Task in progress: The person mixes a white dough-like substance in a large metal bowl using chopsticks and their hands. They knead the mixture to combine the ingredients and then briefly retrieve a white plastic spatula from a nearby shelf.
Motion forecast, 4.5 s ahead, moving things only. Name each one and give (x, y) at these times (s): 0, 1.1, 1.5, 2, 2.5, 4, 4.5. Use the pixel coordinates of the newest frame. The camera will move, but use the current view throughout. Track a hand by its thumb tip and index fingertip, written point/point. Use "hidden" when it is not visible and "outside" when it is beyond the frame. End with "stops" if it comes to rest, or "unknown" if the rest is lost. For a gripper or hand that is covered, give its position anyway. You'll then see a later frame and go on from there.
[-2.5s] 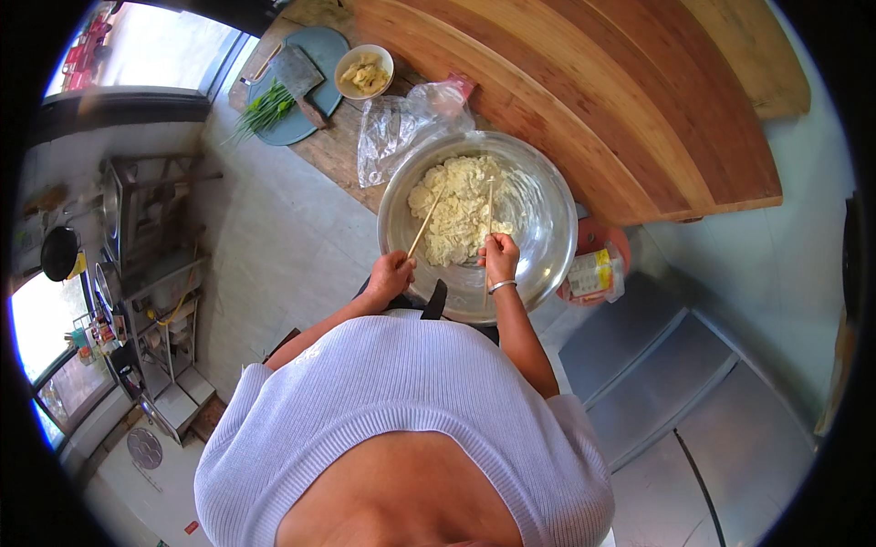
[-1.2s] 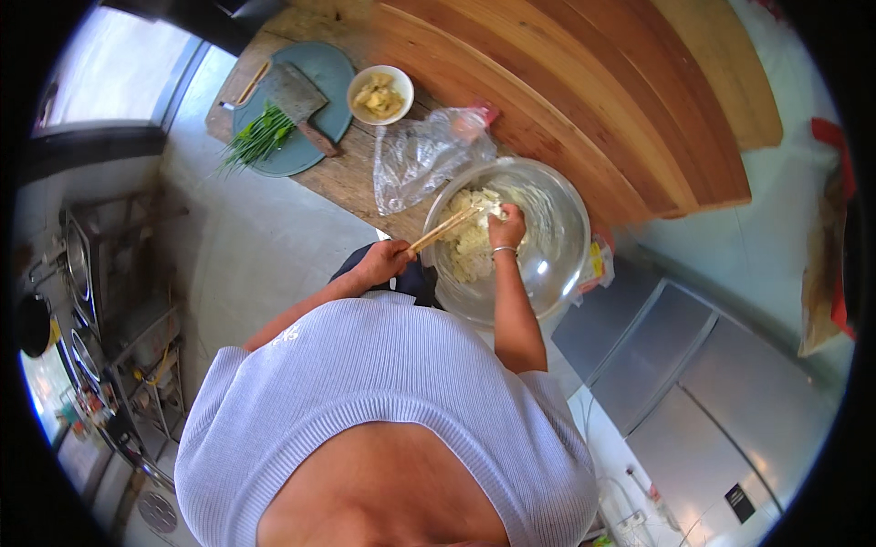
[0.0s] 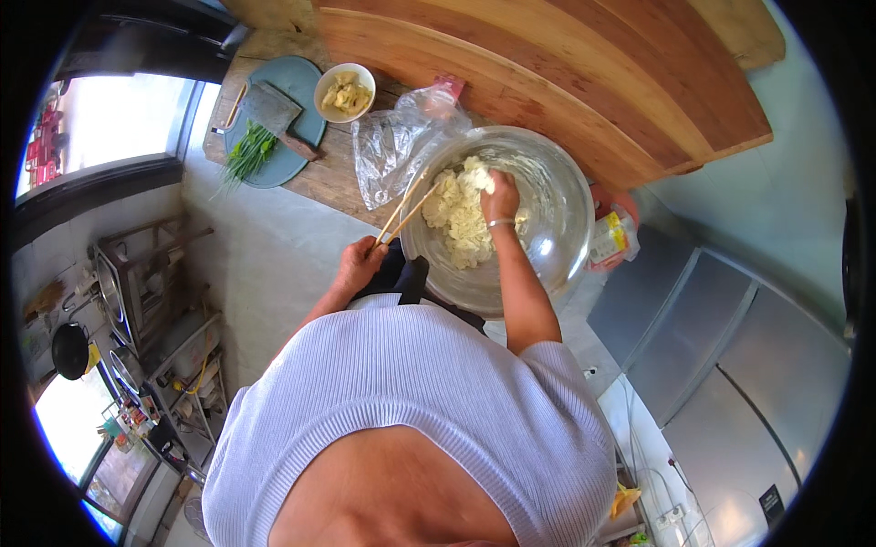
wooden chopstick: (401, 205) (407, 201) (418, 196) (419, 195) (414, 194) (425, 202) (458, 219)
wooden chopstick: (412, 213) (415, 209) (424, 203) (425, 203) (419, 203) (430, 211) (463, 226)
left hand: (385, 246)/(380, 253) (392, 244)/(388, 248) (400, 239)/(393, 242) (397, 239)/(390, 241) (396, 241)/(390, 242) (404, 241)/(398, 244) (430, 249)/(427, 255)
right hand: (483, 188)/(490, 171) (466, 204)/(472, 180) (468, 267)/(478, 241) (464, 255)/(470, 230) (438, 208)/(461, 163) (460, 252)/(469, 233) (491, 240)/(494, 238)

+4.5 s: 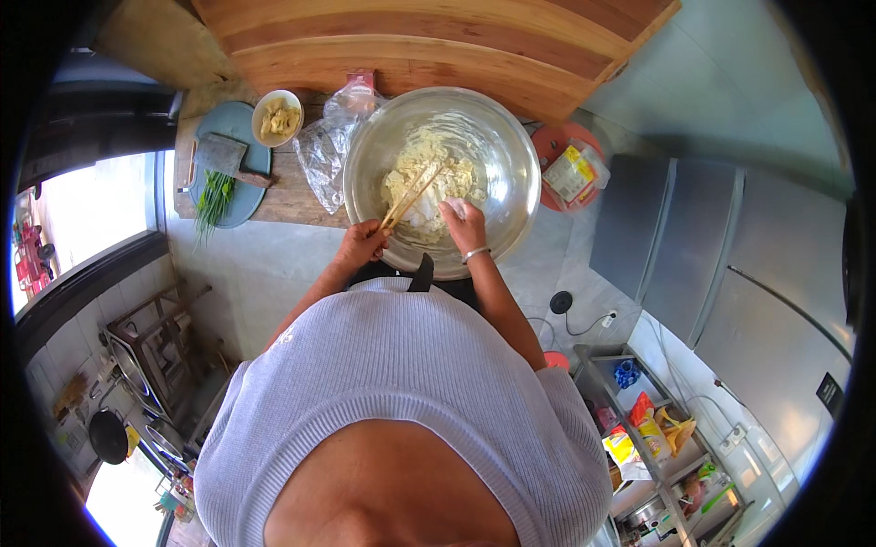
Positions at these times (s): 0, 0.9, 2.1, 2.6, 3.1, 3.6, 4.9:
wooden chopstick: (407, 196) (394, 197) (435, 208) (442, 214) (286, 201) (238, 157) (267, 166)
wooden chopstick: (413, 200) (420, 207) (449, 209) (453, 226) (281, 202) (227, 161) (263, 172)
left hand: (389, 231)/(389, 238) (388, 234)/(387, 247) (417, 242)/(418, 255) (418, 242)/(425, 261) (312, 224)/(317, 224) (261, 169)/(262, 173) (341, 189)/(334, 181)
right hand: (443, 204)/(447, 202) (470, 163)/(463, 173) (474, 154)/(460, 165) (475, 164)/(476, 163) (468, 195)/(466, 212) (466, 208)/(462, 218) (517, 339)/(509, 340)

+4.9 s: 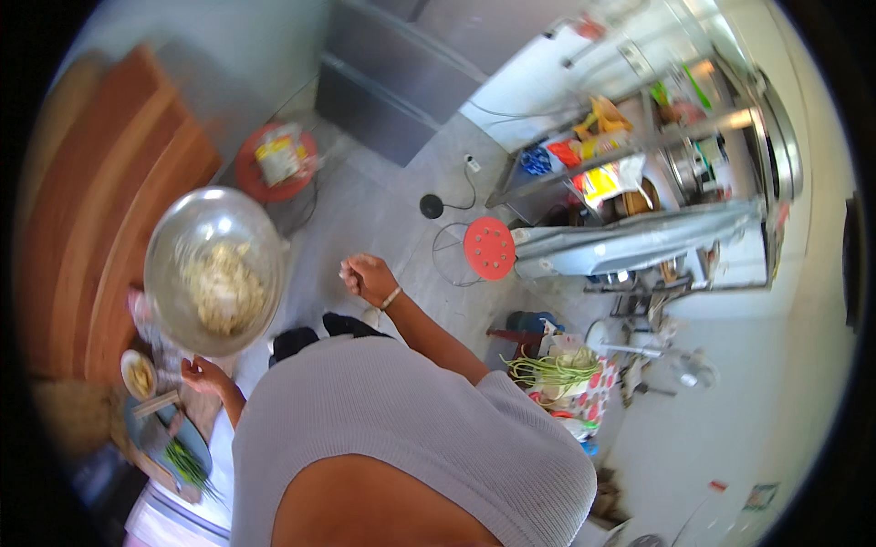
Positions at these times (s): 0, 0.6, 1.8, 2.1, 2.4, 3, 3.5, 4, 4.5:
white plastic spatula: (642, 193) (642, 193) (640, 182) (645, 187) (647, 189) (633, 178) (633, 177) (636, 178) (647, 188)
left hand: (195, 358)/(188, 360) (438, 213)/(437, 212) (636, 188)/(637, 193) (638, 190)/(636, 195) (640, 195)/(635, 202) (623, 206)/(620, 205) (586, 220)/(582, 221) (590, 231)/(586, 229) (587, 236)/(582, 233)
right hand: (351, 260)/(350, 268) (539, 286)/(536, 288) (603, 255)/(602, 257) (603, 254)/(602, 256) (628, 213)/(624, 215) (629, 187)/(628, 185) (627, 186)/(626, 188) (630, 187)/(627, 186) (642, 200)/(638, 198)

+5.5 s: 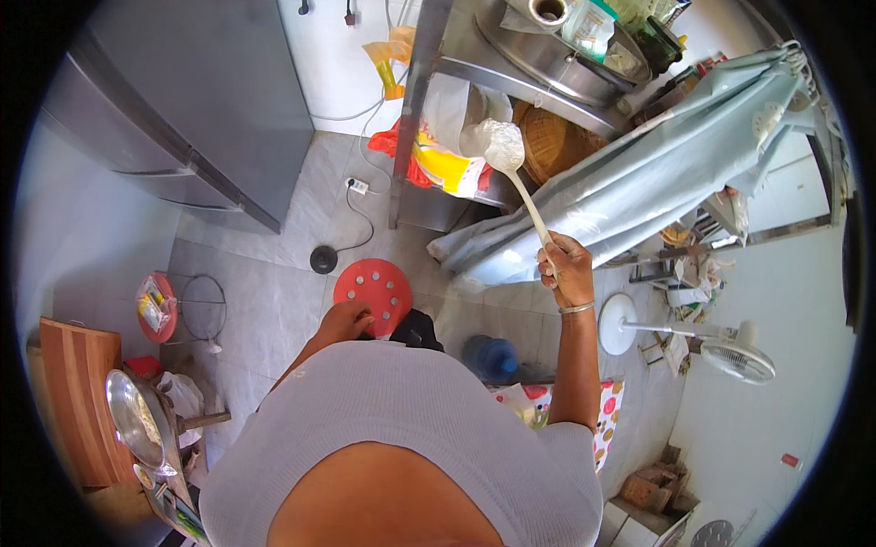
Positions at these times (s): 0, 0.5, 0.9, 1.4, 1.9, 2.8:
white plastic spatula: (524, 196) (464, 275) (345, 354) (196, 427) (134, 426) (123, 402)
left hand: (370, 320)/(368, 314) (312, 365)/(310, 366) (287, 445)/(290, 449) (291, 490)/(295, 492) (279, 501)/(281, 501) (264, 500)/(267, 501)
right hand: (548, 244)/(544, 234) (494, 341)/(495, 324) (401, 408)/(395, 388) (239, 452)/(232, 438) (144, 427)/(146, 424) (138, 404)/(131, 400)

